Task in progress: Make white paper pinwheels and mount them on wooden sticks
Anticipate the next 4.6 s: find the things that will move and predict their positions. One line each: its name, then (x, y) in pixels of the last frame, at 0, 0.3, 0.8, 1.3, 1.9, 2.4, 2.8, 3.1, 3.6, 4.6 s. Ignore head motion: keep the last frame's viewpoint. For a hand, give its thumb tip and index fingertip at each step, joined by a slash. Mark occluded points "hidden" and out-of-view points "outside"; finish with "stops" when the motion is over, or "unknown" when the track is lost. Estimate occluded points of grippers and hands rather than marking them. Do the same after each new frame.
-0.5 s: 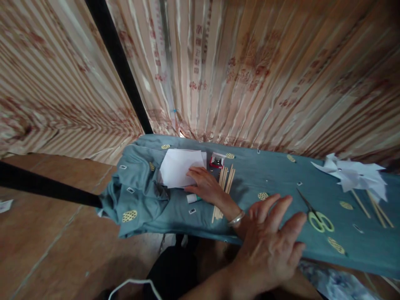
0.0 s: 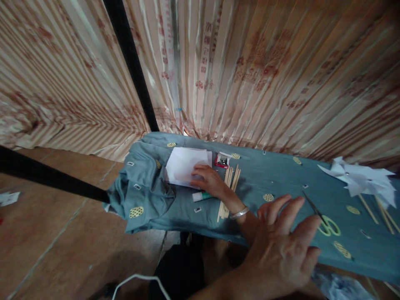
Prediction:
square white paper sheet: (187, 166) (183, 171) (214, 155) (301, 181) (278, 208) (281, 208) (272, 206) (269, 207) (269, 206) (278, 211)
left hand: (326, 256)/(318, 220) (325, 256)/(317, 220) (315, 248)/(312, 219) (279, 216)/(277, 186) (261, 217)/(266, 217) (288, 244)/(306, 228) (271, 249)/(279, 225) (269, 249)/(276, 224) (269, 249)/(274, 222) (245, 230)/(254, 212)
right hand: (190, 183)/(190, 177) (193, 177)/(192, 180) (231, 164)/(230, 166) (321, 209)/(315, 205) (299, 234)/(293, 228) (292, 215)/(287, 204) (288, 219)/(283, 206) (285, 220)/(281, 208) (285, 221)/(280, 209) (316, 234)/(309, 218)

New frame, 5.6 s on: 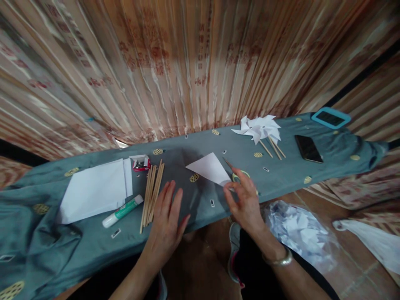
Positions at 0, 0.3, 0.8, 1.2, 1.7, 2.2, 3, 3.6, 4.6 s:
square white paper sheet: (211, 169) (199, 187) (189, 191) (193, 197) (202, 203) (201, 198) (199, 195) stops
left hand: (186, 212)/(185, 191) (194, 211)/(203, 203) (189, 212)/(195, 210) (187, 215)/(196, 213) (187, 216)/(197, 209) (187, 207)/(187, 209) (206, 223)/(207, 202) stops
right hand: (226, 189)/(224, 188) (207, 212)/(205, 213) (195, 236)/(193, 212) (215, 207)/(204, 201) (218, 215)/(211, 213) (217, 203)/(215, 206) (216, 197)/(215, 195) (216, 197)/(215, 194) (208, 202)/(209, 190)

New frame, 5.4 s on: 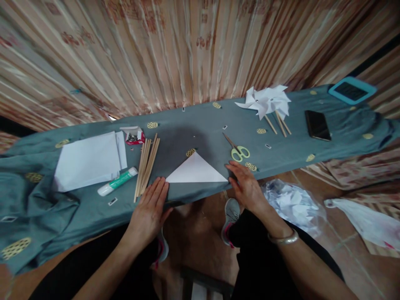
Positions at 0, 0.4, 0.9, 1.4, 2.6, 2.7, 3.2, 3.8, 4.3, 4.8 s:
square white paper sheet: (196, 171) (195, 169) (191, 143) (176, 165) (198, 145) (196, 140) (180, 145) (174, 137) (158, 132) (152, 133)
green-handled scissors: (236, 149) (236, 149) (236, 149) (236, 149) (236, 149) (236, 149) (236, 149) (235, 152) (197, 175) (194, 184)
left hand: (170, 204)/(170, 183) (174, 196)/(170, 183) (172, 176)/(172, 167) (155, 159)/(173, 157) (168, 147)/(174, 145) (188, 155)/(188, 147) (193, 158)/(186, 153) (181, 150)/(171, 142) (171, 144)/(162, 138) (168, 144)/(159, 138)
right hand: (230, 177)/(225, 166) (216, 174)/(215, 173) (212, 161)/(211, 161) (195, 185)/(192, 184) (212, 166)/(210, 166) (211, 164)/(206, 162) (213, 159)/(209, 153) (236, 157)/(237, 152) (200, 182)/(197, 172) (197, 182)/(192, 186)

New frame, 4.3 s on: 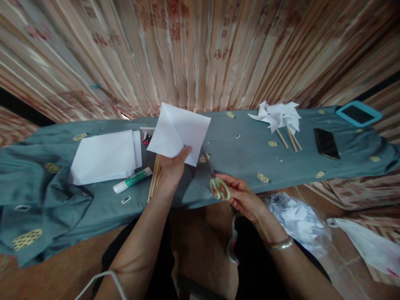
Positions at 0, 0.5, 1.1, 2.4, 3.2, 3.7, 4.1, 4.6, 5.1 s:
square white paper sheet: (179, 134) (174, 135) (176, 137) (175, 139) (184, 141) (184, 143) (185, 142) (187, 141) (188, 142)
green-handled scissors: (215, 180) (210, 189) (218, 177) (210, 192) (212, 186) stops
left hand: (191, 148)/(182, 141) (188, 147)/(179, 140) (189, 147)/(180, 139) (187, 145)/(176, 138) (197, 150)/(187, 143) (192, 150)/(186, 145) (194, 154)/(189, 147) (194, 156)/(188, 149) (198, 158)/(193, 153)
right hand: (220, 187)/(214, 178) (216, 187)/(207, 191) (230, 173)/(208, 176) (204, 201)/(203, 198) (209, 193)/(203, 191) stops

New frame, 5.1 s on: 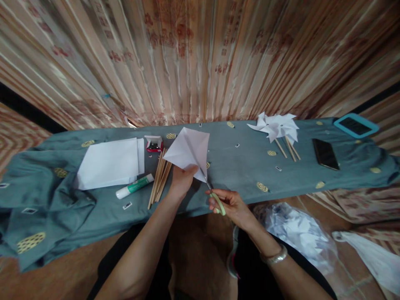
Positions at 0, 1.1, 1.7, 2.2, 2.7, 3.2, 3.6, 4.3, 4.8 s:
square white paper sheet: (190, 151) (194, 151) (198, 153) (201, 154) (204, 156) (204, 158) (204, 158) (205, 159) (193, 153)
green-handled scissors: (212, 193) (212, 193) (213, 191) (213, 190) (215, 189) (216, 188) (216, 188) (216, 188) (227, 192)
left hand: (199, 166)/(194, 161) (200, 168)/(197, 164) (201, 170)/(198, 167) (204, 172)/(202, 168) (207, 173)/(204, 170) (209, 175)/(207, 172) (209, 175)/(206, 169) (211, 176)/(206, 171) (193, 162)/(191, 158)
right hand: (208, 202)/(204, 198) (209, 201)/(204, 198) (209, 200)/(205, 198) (210, 197)/(206, 198) (211, 194)/(210, 198) (212, 193)/(210, 196) (211, 192)/(210, 197) (212, 192)/(211, 197) (227, 198)/(222, 202)

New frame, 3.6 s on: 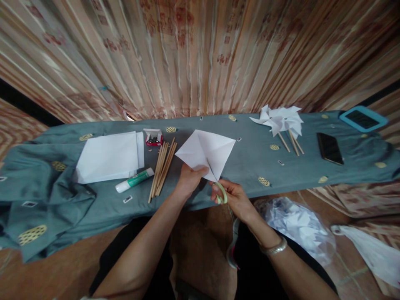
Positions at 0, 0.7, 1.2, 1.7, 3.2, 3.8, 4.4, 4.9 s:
square white paper sheet: (205, 152) (206, 153) (194, 147) (217, 163) (187, 141) (194, 142) stops
green-handled scissors: (217, 182) (217, 182) (228, 186) (253, 161) (223, 187) (220, 191) stops
left hand: (210, 169)/(206, 163) (211, 170)/(207, 165) (194, 156)/(191, 152) (210, 172)/(208, 169) (176, 145)/(176, 137) (183, 147)/(182, 138) stops
right hand: (212, 186)/(210, 191) (213, 186)/(212, 191) (228, 192)/(223, 196) (248, 163)/(241, 161) (224, 193)/(214, 192) (219, 197)/(210, 197) (218, 198)/(210, 196) (216, 199)/(210, 196)

